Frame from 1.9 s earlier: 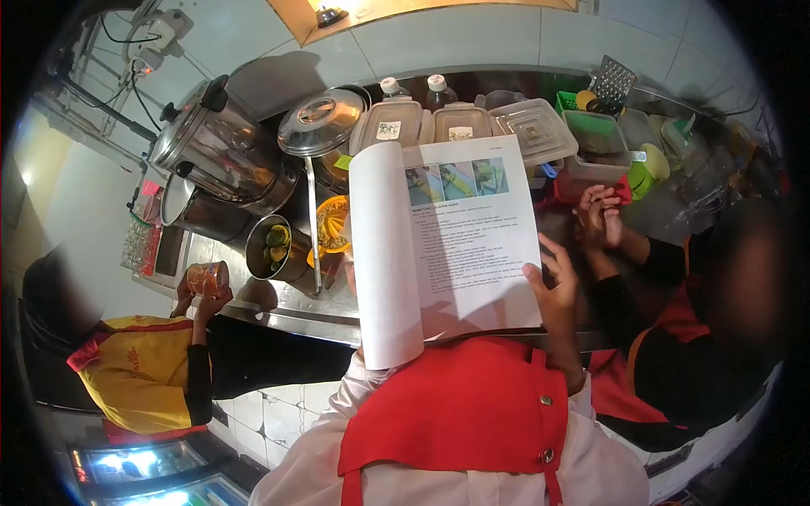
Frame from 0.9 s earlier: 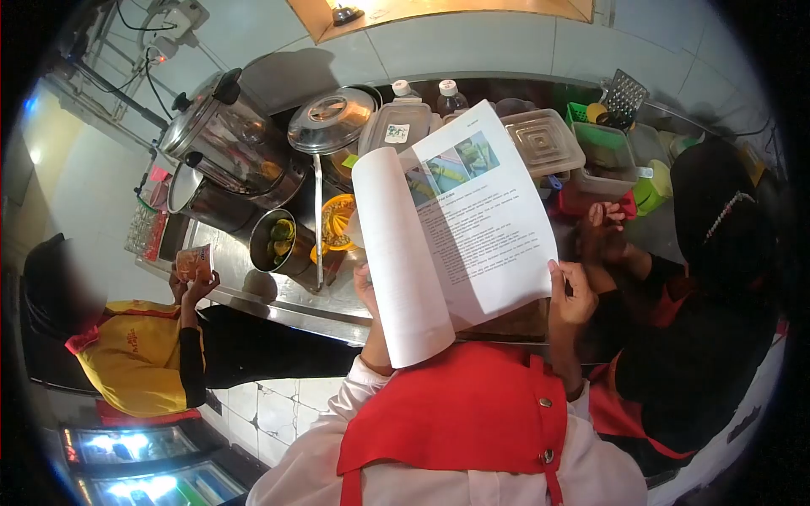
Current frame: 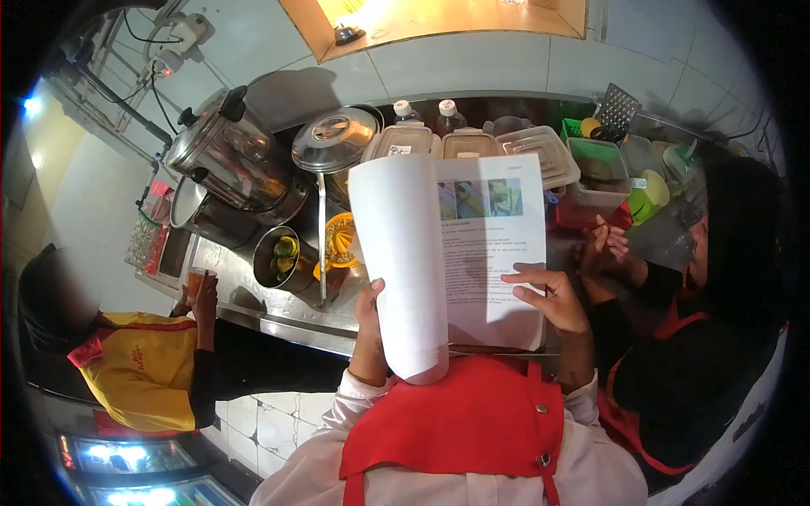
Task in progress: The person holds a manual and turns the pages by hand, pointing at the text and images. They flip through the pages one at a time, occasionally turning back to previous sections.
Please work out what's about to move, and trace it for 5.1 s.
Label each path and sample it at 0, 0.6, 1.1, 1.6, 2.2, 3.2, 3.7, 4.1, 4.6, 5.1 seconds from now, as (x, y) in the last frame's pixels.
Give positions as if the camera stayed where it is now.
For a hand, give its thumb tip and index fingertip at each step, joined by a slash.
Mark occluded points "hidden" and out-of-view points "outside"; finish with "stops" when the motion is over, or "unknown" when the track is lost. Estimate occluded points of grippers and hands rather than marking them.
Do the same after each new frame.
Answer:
white printed manual: (445, 259) (463, 262) (455, 264) (454, 264) (450, 264) (449, 266) (448, 266) stops
left hand: (374, 280)/(399, 261) (399, 295)/(416, 268) (376, 292)/(398, 258) (372, 296)/(392, 256) (355, 291)/(386, 251) (364, 266)/(393, 236) (371, 260)/(399, 237) (378, 258)/(404, 239) (386, 254)/(410, 241) (393, 252)/(416, 245)
right hand: (516, 293)/(506, 276) (519, 295)/(513, 273) (524, 294)/(516, 274) (526, 294)/(518, 274) (527, 289)/(520, 271) (537, 285)/(543, 241) stops

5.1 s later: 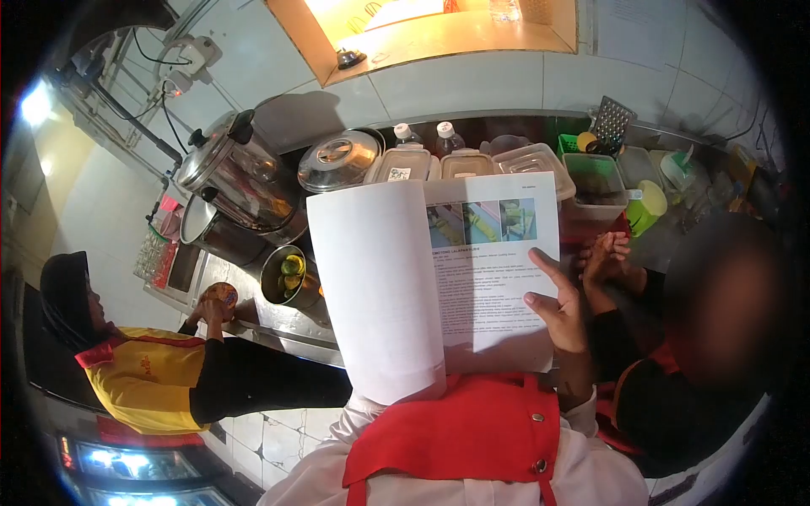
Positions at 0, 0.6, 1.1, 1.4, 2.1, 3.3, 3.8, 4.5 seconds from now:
white printed manual: (438, 283) (469, 265) (445, 284) (450, 287) (455, 282) (483, 263) (447, 254) (456, 271)
left hand: (391, 270)/(413, 262) (389, 263)/(419, 260) (361, 323)/(401, 307) (368, 329)/(408, 316) (373, 304)/(415, 291) (454, 306)/(454, 285) (465, 305)/(458, 288) (390, 294)/(404, 275)
right hand: (528, 296)/(533, 257) (584, 282)/(526, 265) (535, 293)/(524, 278) (555, 282)/(535, 274) (565, 277)/(544, 268) (563, 284)/(527, 289) (487, 327)/(466, 320) (543, 281)/(563, 245)

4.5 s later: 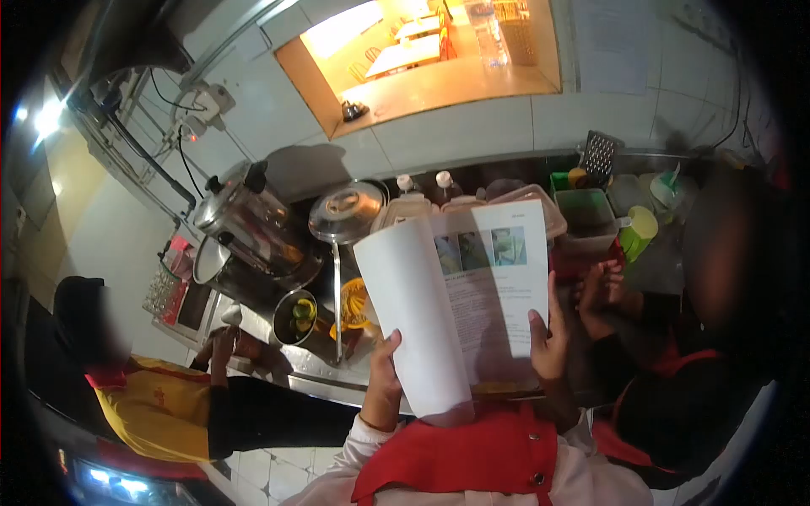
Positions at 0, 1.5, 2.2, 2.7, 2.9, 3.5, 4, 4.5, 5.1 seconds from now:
left hand: (397, 333)/(409, 316) (380, 336)/(405, 312) (382, 340)/(406, 313) (381, 341)/(408, 315) (380, 340)/(408, 314) (456, 342)/(461, 334) (372, 331)/(394, 308) (377, 333)/(392, 314) (374, 333)/(389, 313)
right hand: (535, 314)/(551, 279) (531, 310)/(546, 279) (532, 313)/(543, 278) (532, 313)/(539, 285) (533, 313)/(535, 296) (488, 363)/(472, 348) (522, 319)/(545, 280) (526, 317)/(539, 288) (532, 329)/(525, 319)

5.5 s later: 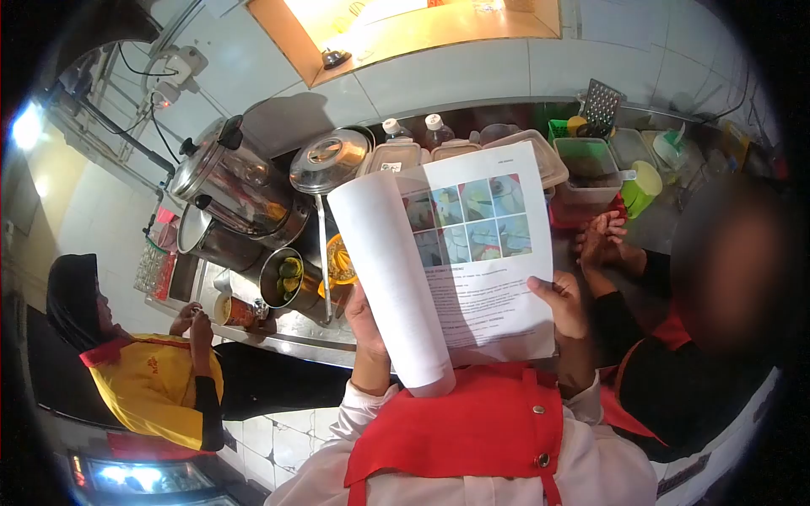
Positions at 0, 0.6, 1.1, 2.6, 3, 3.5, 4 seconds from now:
white printed manual: (443, 266) (442, 262) (448, 261) (447, 266) (449, 265) (448, 265) (463, 262)
left hand: (360, 283)/(381, 261) (347, 281)/(370, 253) (352, 278)/(380, 255) (352, 271)/(378, 248) (349, 270)/(378, 247) (350, 274)/(379, 250) (424, 278)/(427, 263)
right hand: (529, 283)/(518, 275) (544, 276)/(531, 269) (551, 271)/(537, 270) (569, 260)/(551, 250) (570, 260)/(552, 250) (571, 264)/(557, 253) (514, 299)/(510, 273)

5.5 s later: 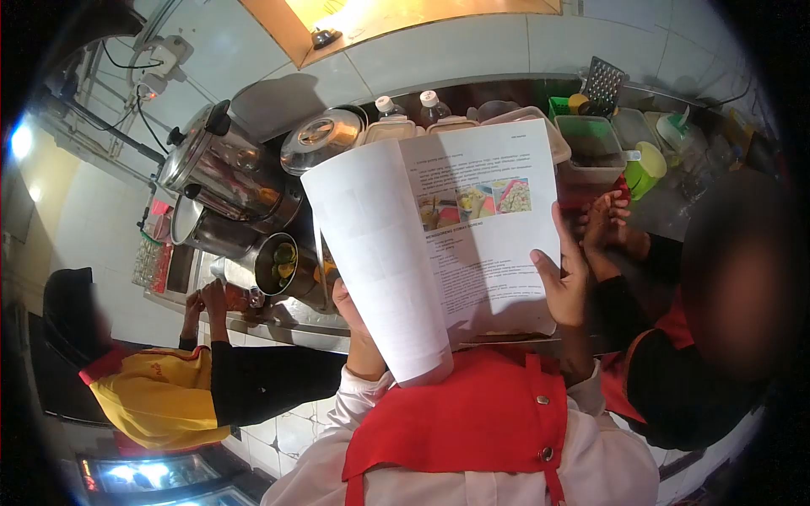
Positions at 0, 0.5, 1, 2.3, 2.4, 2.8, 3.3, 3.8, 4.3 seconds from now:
white printed manual: (437, 248) (437, 248) (438, 249) (475, 244) (476, 246) (468, 260) stops
left hand: (347, 282)/(367, 243) (350, 281)/(368, 244) (344, 274)/(366, 243) (397, 270)/(391, 233) (410, 266)/(386, 220) (463, 291)/(455, 287) (461, 295)/(454, 285) (463, 293)/(459, 286) (472, 294)/(459, 290)
right hand: (537, 254)/(556, 208) (537, 252)/(558, 208) (544, 249)/(546, 239) (572, 255)/(555, 249) (558, 260)/(544, 250) (479, 313)/(484, 282) (478, 314)/(483, 283) (483, 312)/(486, 282) (477, 316)/(486, 287)

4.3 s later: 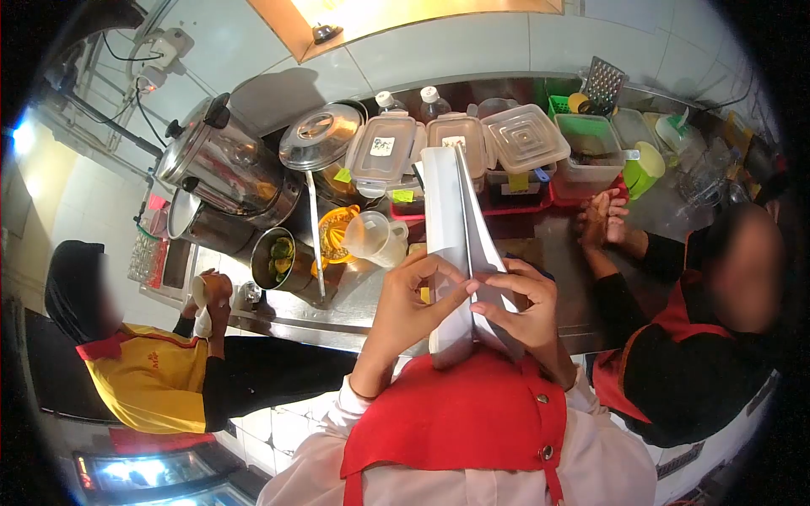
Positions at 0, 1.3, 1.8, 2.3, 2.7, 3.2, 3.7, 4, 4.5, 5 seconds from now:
white printed manual: (466, 256) (424, 255) (421, 260) (436, 250) (428, 252) (433, 252) (444, 251) (446, 251) (439, 251) (437, 253)
left hand: (470, 288)/(456, 284) (301, 265)/(328, 255) (299, 274)/(328, 260) (345, 272)/(352, 273) (359, 276)/(354, 283) (362, 276)/(361, 280) (358, 274)/(371, 269) (358, 274)/(374, 262) (365, 275)/(369, 271) (361, 277)/(359, 284)
right hand: (475, 310)/(484, 282) (553, 251)/(551, 254) (549, 251)/(549, 257) (553, 239)/(549, 239) (545, 242)/(540, 243) (553, 215)/(550, 215) (572, 155)/(579, 141) (589, 108)/(610, 107) (580, 96)/(594, 101) (593, 78)/(604, 79)

